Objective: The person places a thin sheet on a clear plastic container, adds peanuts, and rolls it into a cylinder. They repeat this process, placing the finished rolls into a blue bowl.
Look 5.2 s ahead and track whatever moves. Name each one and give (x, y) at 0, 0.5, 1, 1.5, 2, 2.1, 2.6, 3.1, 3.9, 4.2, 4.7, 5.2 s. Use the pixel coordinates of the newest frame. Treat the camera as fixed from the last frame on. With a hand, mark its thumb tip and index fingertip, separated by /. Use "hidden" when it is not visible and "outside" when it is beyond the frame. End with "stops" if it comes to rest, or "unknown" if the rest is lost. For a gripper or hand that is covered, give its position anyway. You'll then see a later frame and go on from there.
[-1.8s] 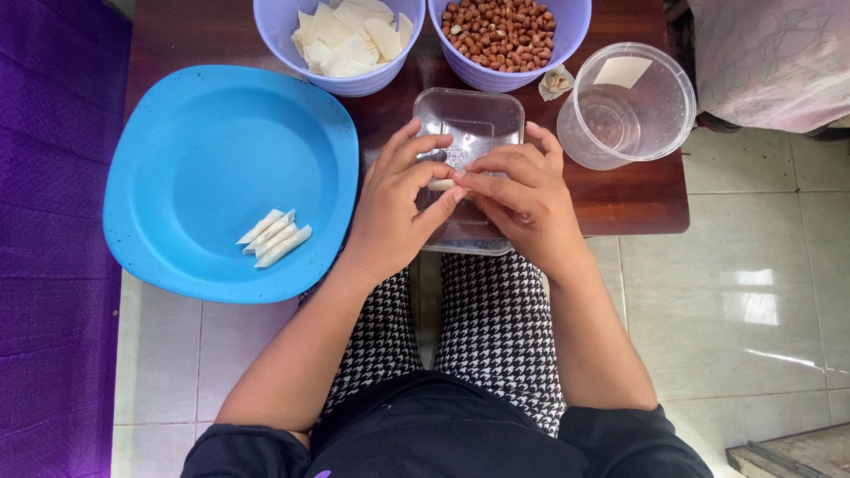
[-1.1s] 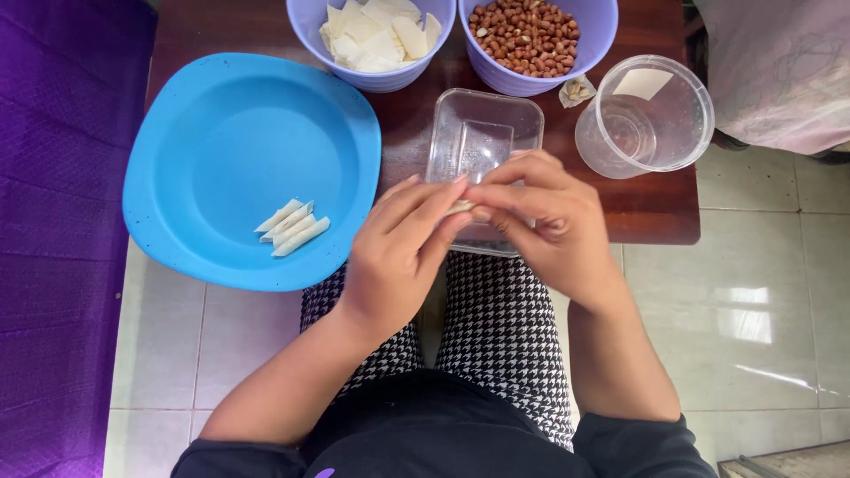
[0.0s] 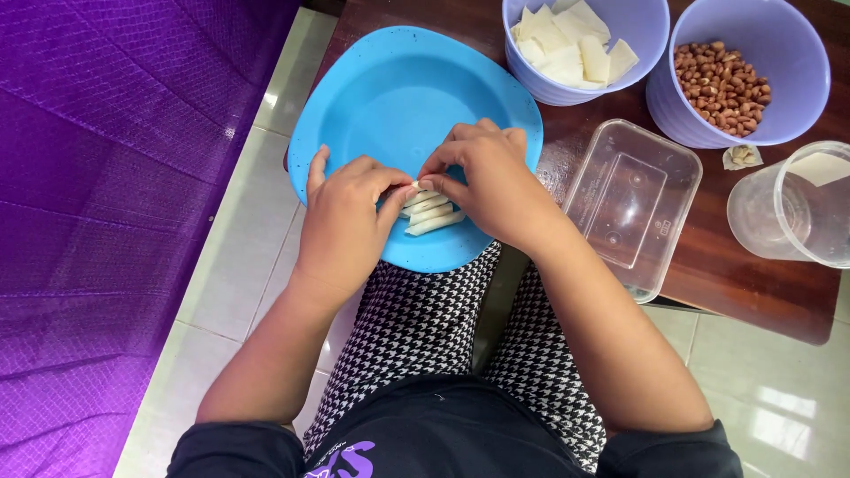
thin white wrapper sheet: hidden hidden hidden hidden hidden hidden hidden (622, 42) (646, 222) (644, 214) (637, 227) (632, 225)
left hand: (415, 186)/(410, 183) (417, 165)/(418, 163) (415, 191)/(415, 190) (424, 190)/(417, 185) (530, 142)/(522, 127) (563, 92)/(554, 87) (555, 66)/(546, 57) (661, 73)/(654, 51) (662, 233)/(696, 184) (664, 223)/(687, 179) (672, 212)/(690, 179) (650, 211)/(688, 188)
right hand: (426, 182)/(426, 180) (431, 189)/(439, 188) (434, 189)/(439, 185) (440, 188)/(440, 185) (588, 115)/(581, 113) (608, 76)/(601, 76) (576, 75)/(576, 69) (656, 66)/outside (692, 259)/(691, 203) (678, 253)/(719, 176) (684, 249)/(703, 199) (671, 252)/(680, 208)

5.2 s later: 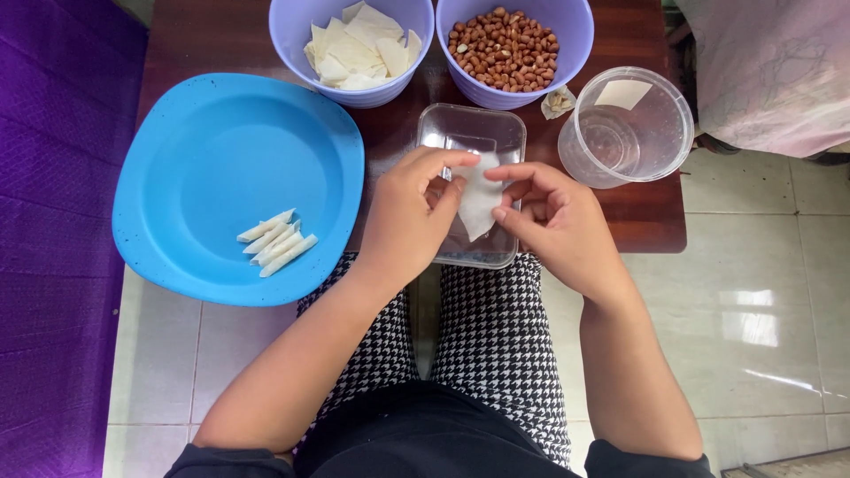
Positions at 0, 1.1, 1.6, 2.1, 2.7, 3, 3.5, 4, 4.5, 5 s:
thin white wrapper sheet: (478, 197) (458, 190) (460, 185) (457, 197) (457, 197) (457, 197) (457, 197) (464, 182) (463, 183) (458, 181)
left hand: (460, 183)/(478, 154) (463, 229)/(449, 189) (469, 226)/(461, 196) (473, 47)/(494, 53) (483, 16)/(491, 44) (493, 14)/(505, 27) (484, 172)/(496, 151) (458, 209)/(464, 199) (458, 208)/(468, 198) (461, 227)/(463, 215)
right hand: (494, 214)/(489, 172) (468, 211)/(464, 184) (473, 219)/(470, 193) (542, 49)/(531, 40) (544, 28)/(536, 46) (537, 24)/(532, 24) (500, 180)/(503, 170) (467, 215)/(466, 208) (467, 220)/(465, 213) (466, 223)/(466, 215)

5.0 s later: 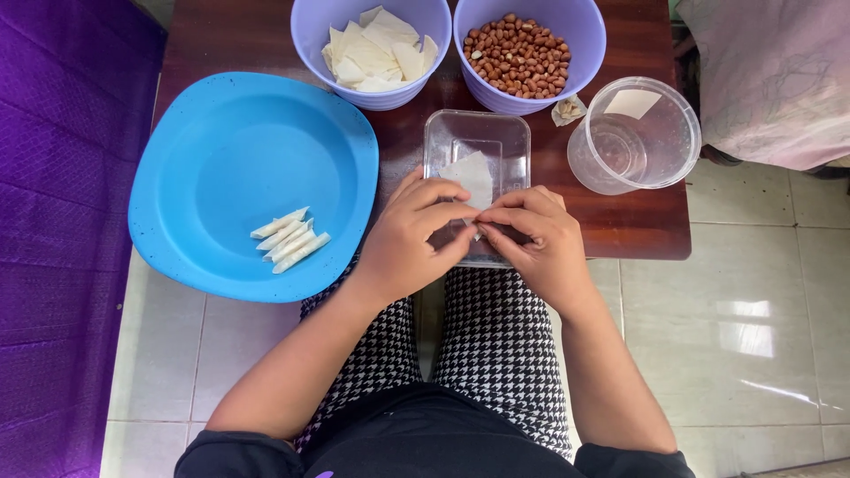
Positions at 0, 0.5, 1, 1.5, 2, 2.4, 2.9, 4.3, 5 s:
left hand: (474, 229)/(476, 217) (472, 227)/(470, 215) (473, 227)/(468, 216) (466, 220)/(462, 223) (467, 219)/(466, 216) (468, 221)/(465, 217) (465, 222)/(465, 210) stops
right hand: (480, 225)/(480, 217) (479, 232)/(477, 216) (482, 221)/(479, 214) (474, 216)/(474, 212) (473, 217)/(478, 191) (474, 218)/(477, 209) stops

